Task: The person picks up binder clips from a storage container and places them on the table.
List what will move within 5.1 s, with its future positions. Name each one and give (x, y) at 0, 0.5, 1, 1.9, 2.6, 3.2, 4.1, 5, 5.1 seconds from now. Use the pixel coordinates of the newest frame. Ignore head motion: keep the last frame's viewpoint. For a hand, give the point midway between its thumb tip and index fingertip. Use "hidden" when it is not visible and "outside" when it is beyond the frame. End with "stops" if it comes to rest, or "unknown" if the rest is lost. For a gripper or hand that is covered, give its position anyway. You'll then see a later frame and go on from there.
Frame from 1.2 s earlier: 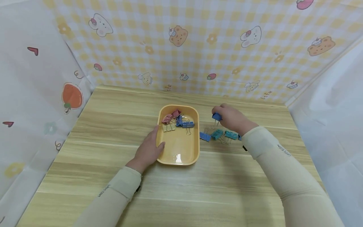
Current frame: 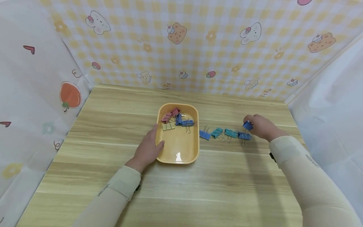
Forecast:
blue binder clip: (248, 126) (257, 131) (259, 134) (256, 137) (255, 136) (256, 137) stops
right hand: (246, 127) (256, 132) (258, 135) (254, 137) (253, 137) (253, 140) (246, 125) (218, 118) (214, 119)

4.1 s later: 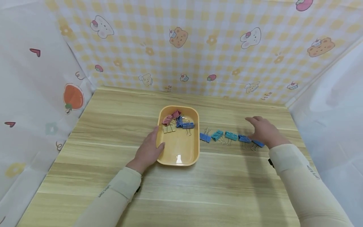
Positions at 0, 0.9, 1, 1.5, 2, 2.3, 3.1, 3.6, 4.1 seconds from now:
right hand: (246, 128) (218, 121) (215, 121) (201, 123) (189, 126) (186, 127) (183, 129) stops

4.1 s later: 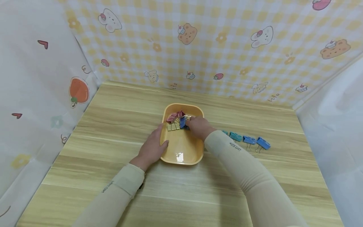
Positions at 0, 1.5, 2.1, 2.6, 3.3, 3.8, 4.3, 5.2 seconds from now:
blue binder clip: (187, 128) (187, 135) (187, 137) (188, 138) (187, 138) (187, 139) (184, 140) (183, 137)
blue binder clip: (183, 122) (183, 125) (183, 126) (184, 127) (184, 128) (183, 130) (184, 135) (187, 145)
right hand: (188, 128) (185, 137) (185, 139) (184, 140) (183, 140) (183, 142) (180, 143) (179, 139)

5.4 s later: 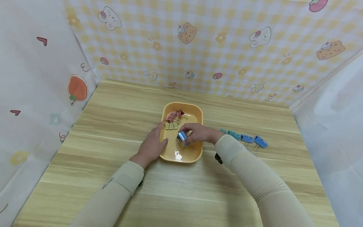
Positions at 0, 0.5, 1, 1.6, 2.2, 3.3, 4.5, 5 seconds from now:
blue binder clip: (182, 136) (184, 134) (187, 132) (198, 133) (208, 136) (212, 144) (207, 150) (206, 150)
blue binder clip: (185, 142) (179, 137) (182, 135) stops
right hand: (178, 139) (180, 138) (183, 135) (194, 135) (204, 137) (209, 146) (202, 150) (203, 151)

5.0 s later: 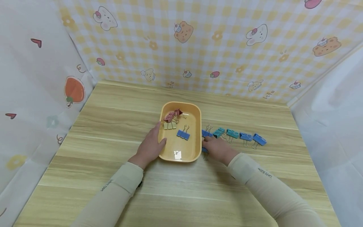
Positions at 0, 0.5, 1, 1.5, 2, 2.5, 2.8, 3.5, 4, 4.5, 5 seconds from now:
right hand: (202, 151) (203, 150) (206, 146) (198, 133) (189, 131) (180, 132) (178, 132) (178, 133) stops

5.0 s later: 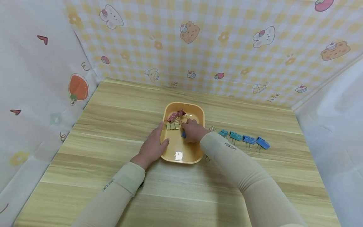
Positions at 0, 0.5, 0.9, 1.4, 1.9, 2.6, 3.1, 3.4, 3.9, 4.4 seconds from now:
blue binder clip: (184, 134) (184, 135) (184, 134) (185, 133) (185, 132) (193, 129) (203, 129) (208, 131) (213, 138) (217, 144)
right hand: (182, 136) (184, 135) (184, 134) (184, 135) (183, 132) (192, 130) (202, 130) (207, 131) (212, 137) (216, 144)

